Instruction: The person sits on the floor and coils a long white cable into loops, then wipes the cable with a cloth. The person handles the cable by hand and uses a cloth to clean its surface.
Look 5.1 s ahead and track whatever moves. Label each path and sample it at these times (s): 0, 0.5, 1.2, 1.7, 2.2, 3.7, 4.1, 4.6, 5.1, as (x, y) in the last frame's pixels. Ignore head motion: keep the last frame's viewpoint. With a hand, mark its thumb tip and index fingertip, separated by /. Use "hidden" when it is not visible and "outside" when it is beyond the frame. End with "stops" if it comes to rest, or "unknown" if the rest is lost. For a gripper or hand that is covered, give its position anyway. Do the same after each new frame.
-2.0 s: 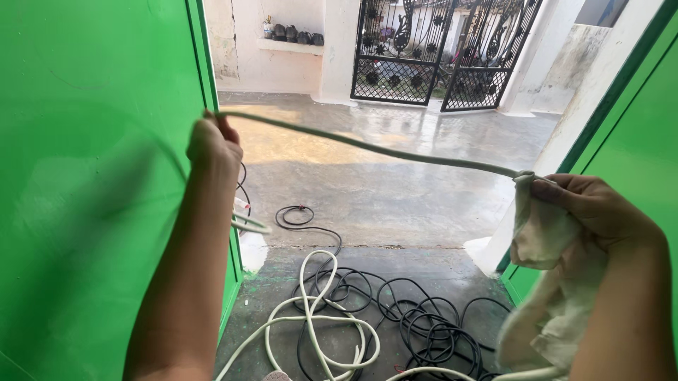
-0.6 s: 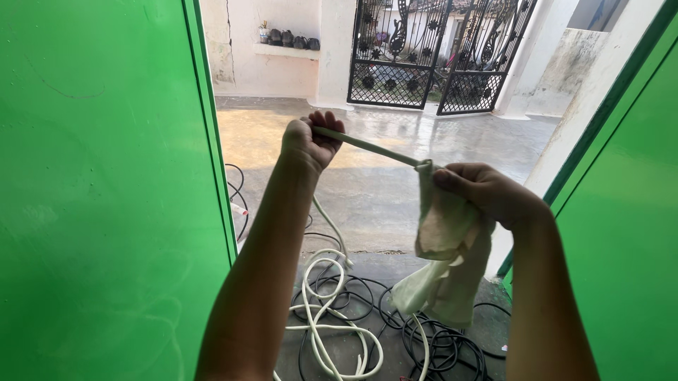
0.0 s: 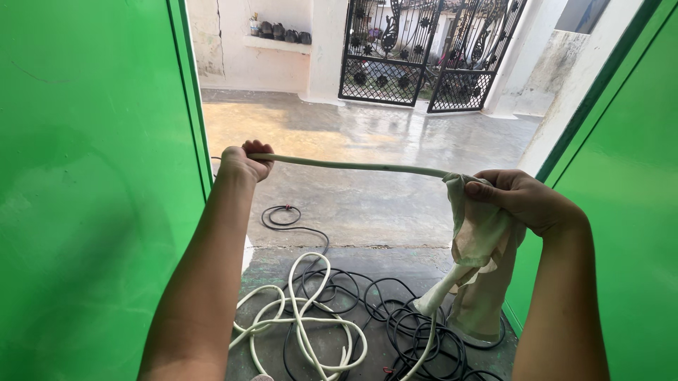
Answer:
long white cable: (355, 166) (385, 115) (366, 123) (369, 120) (351, 271) (349, 163) (365, 144) (336, 153) (351, 178)
off-white cloth: (482, 249) (439, 208) (433, 239) (480, 235) (415, 230) (474, 247) (411, 237) (411, 252) (472, 261)
left hand: (241, 153)/(247, 144) (342, 126)/(366, 155) (302, 94)/(322, 90) (253, 134)/(285, 155) (366, 124)/(389, 131) (262, 193)/(279, 203) (338, 140)/(358, 147) (281, 138)/(290, 134) (275, 172)/(280, 170)
right hand: (473, 188)/(463, 196) (458, 131)/(445, 142) (434, 175)/(416, 183) (499, 139)/(483, 146) (403, 152)/(396, 159) (463, 171)/(450, 173) (405, 163)/(399, 170) (396, 177)/(391, 188) (446, 187)/(435, 194)

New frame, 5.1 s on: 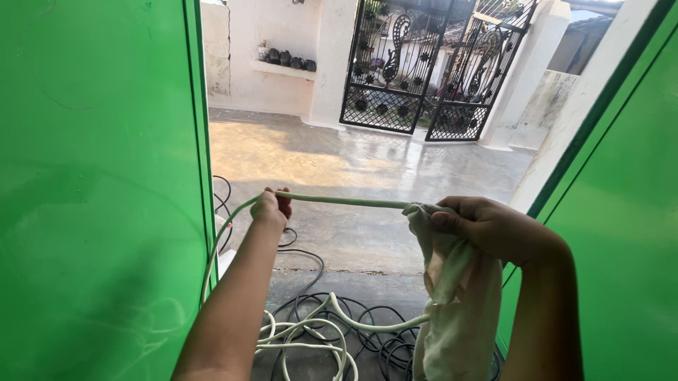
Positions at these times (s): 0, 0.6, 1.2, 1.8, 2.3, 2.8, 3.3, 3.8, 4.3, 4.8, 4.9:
long white cable: (344, 201) (345, 301) (301, 219) (289, 255) (344, 171) (281, 220) (348, 155) (359, 175) (384, 156) (410, 140) (424, 140)
off-white cloth: (461, 291) (400, 255) (365, 312) (406, 342) (424, 259) (401, 240) (387, 255) (421, 307) (423, 210) (443, 247) (462, 243)
left hand: (269, 190)/(274, 189) (375, 149)/(388, 156) (268, 205)/(273, 204) (238, 233)/(231, 233) (298, 183)/(287, 185) (345, 112)/(353, 139) (285, 104)/(292, 117) (260, 96)/(269, 102) (256, 122)/(269, 126) (293, 122)/(302, 127) (311, 116)/(319, 130)
right hand: (437, 217)/(427, 222) (395, 177)/(389, 187) (331, 229)/(343, 238) (364, 284)/(377, 284) (415, 170)/(413, 178) (416, 136)/(393, 155) (383, 207)/(380, 191) (416, 254)/(431, 256) (521, 149)/(503, 176) (512, 216)/(501, 207) (547, 202)/(530, 193)

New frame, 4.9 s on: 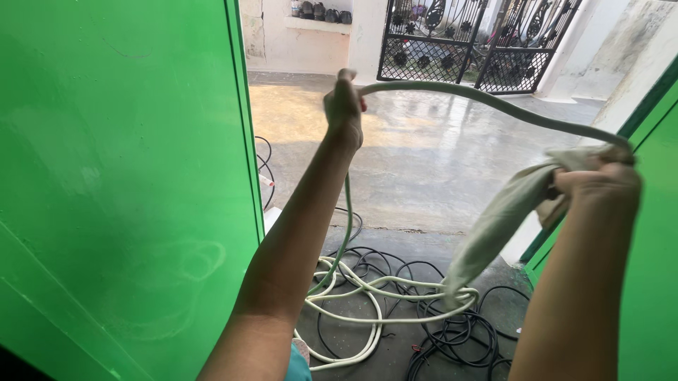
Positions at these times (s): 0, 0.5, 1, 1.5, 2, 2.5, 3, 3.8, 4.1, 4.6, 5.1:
long white cable: (471, 93) (458, 61) (402, 160) (312, 167) (388, 101) (437, 80) (374, 268) (336, 156) (335, 155) (374, 120) (349, 270)
off-white cloth: (509, 206) (493, 200) (573, 121) (435, 165) (442, 207) (526, 208) (465, 222) (399, 248) (423, 226) (437, 211) (425, 189)
left hand: (351, 69)/(358, 85) (352, 44)/(360, 75) (340, 45)/(345, 65) (414, 59)/(408, 79) (336, 82)/(345, 94) (366, 99)/(374, 133) (478, 77)/(468, 106) (282, 128)/(289, 151) (269, 141)/(272, 159) (335, 118)/(327, 141) (409, 44)/(396, 84)
right hand: (614, 161)/(594, 151) (601, 153)/(576, 146) (636, 76)/(613, 76) (442, 117)/(437, 111) (452, 135)/(440, 144) (564, 112)/(550, 111) (475, 101)/(468, 112) (387, 161)/(383, 180) (421, 148)/(407, 161) (441, 126)/(429, 125) (434, 136)/(429, 131)

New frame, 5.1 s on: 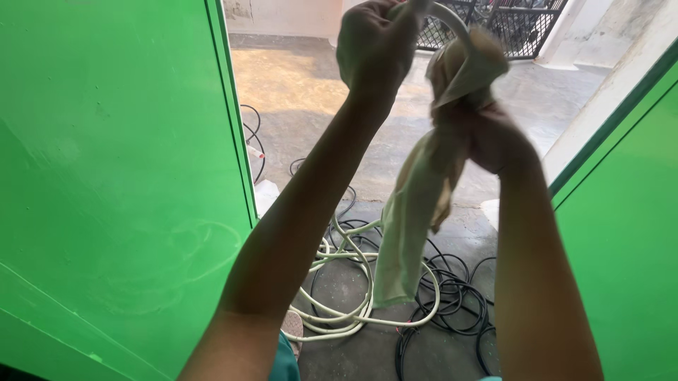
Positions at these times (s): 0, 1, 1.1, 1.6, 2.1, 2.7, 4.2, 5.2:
long white cable: (350, 249) (371, 169) (359, 171) (405, 154) (361, 95) (381, 104) (360, 109) (453, 118)
off-white cloth: (432, 164) (502, 124) (504, 123) (496, 167) (454, 172) (451, 208) (467, 200) (424, 250)
left hand: outside/(406, 45) outside/(404, 2) outside/(394, 9) (498, 68)/(481, 82) (440, 17)/(455, 31) (285, 71)/(312, 69) (411, 58)/(421, 55) (364, 0)/(388, 3)
right hand: (445, 106)/(439, 100) (599, 65)/(575, 66) (609, 52)/(597, 45) (545, 56)/(548, 48) (471, 91)/(459, 83) (464, 138)/(456, 136) (488, 130)/(482, 134) (449, 209)/(449, 225)

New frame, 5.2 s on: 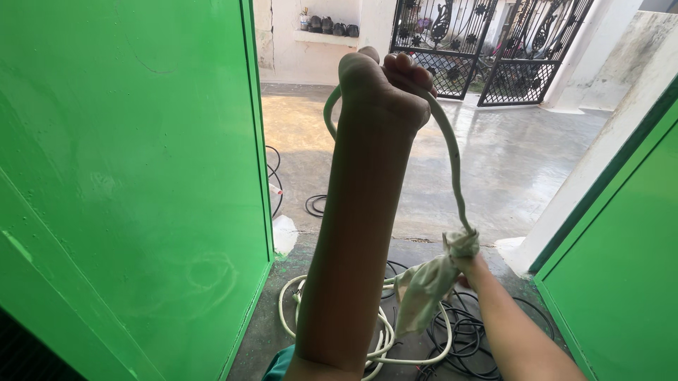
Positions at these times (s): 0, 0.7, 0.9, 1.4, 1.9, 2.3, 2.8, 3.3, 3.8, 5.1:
long white cable: (453, 153) (461, 128) (463, 163) (444, 151) (435, 216) (469, 121) (397, 113) (413, 209) (414, 257) (455, 88)
off-white cloth: (432, 280) (524, 174) (635, 101) (600, 169) (560, 215) (558, 197) (511, 212) (514, 207) (470, 189) (512, 172)
left hand: (371, 58)/(391, 61) (298, 87)/(306, 78) (319, 80)/(322, 87) (342, 116)/(347, 132) (529, 128)/(515, 167) (450, 75)/(462, 120) (273, 87)/(306, 84) (425, 89)/(418, 95) (424, 63)/(387, 81) (418, 56)/(415, 69)
right hand: (455, 239)/(456, 255) (564, 156)/(534, 161) (598, 121)/(566, 132) (605, 134)/(596, 151) (520, 167)/(531, 163) (536, 153)/(536, 160) (514, 189)/(512, 201) (508, 159)/(505, 157) (490, 111)/(480, 132) (559, 97)/(541, 110)

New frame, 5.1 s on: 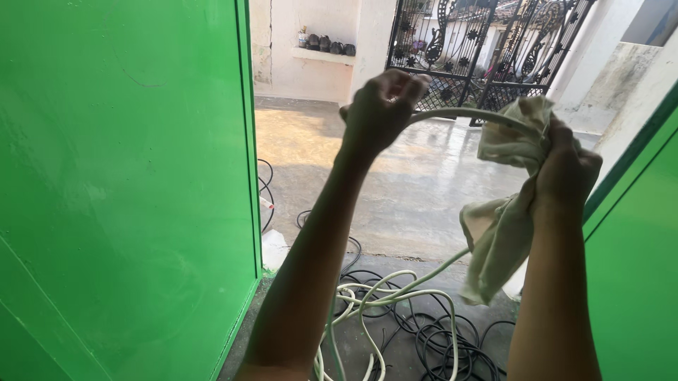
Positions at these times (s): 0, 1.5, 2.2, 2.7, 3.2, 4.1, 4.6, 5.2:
long white cable: (456, 112) (506, 129) (486, 184) (434, 285) (415, 288) (500, 171) (435, 190) (400, 297)
off-white cloth: (509, 196) (428, 285) (609, 231) (536, 158) (463, 189) (579, 198) (600, 184) (462, 209)
left hand: (422, 81)/(418, 92) (439, 70)/(444, 87) (503, 115)/(465, 152) (534, 130)/(494, 169) (474, 75)/(454, 99) (439, 201)/(439, 205) (408, 118)/(396, 125) (469, 74)/(432, 111)
right hand: (556, 126)/(538, 137) (471, 226)/(458, 223) outside/(654, 133) (585, 133)/(622, 110) (487, 161)/(495, 139) (627, 146)/(652, 144) (649, 122)/(637, 121) (493, 138)/(479, 146)

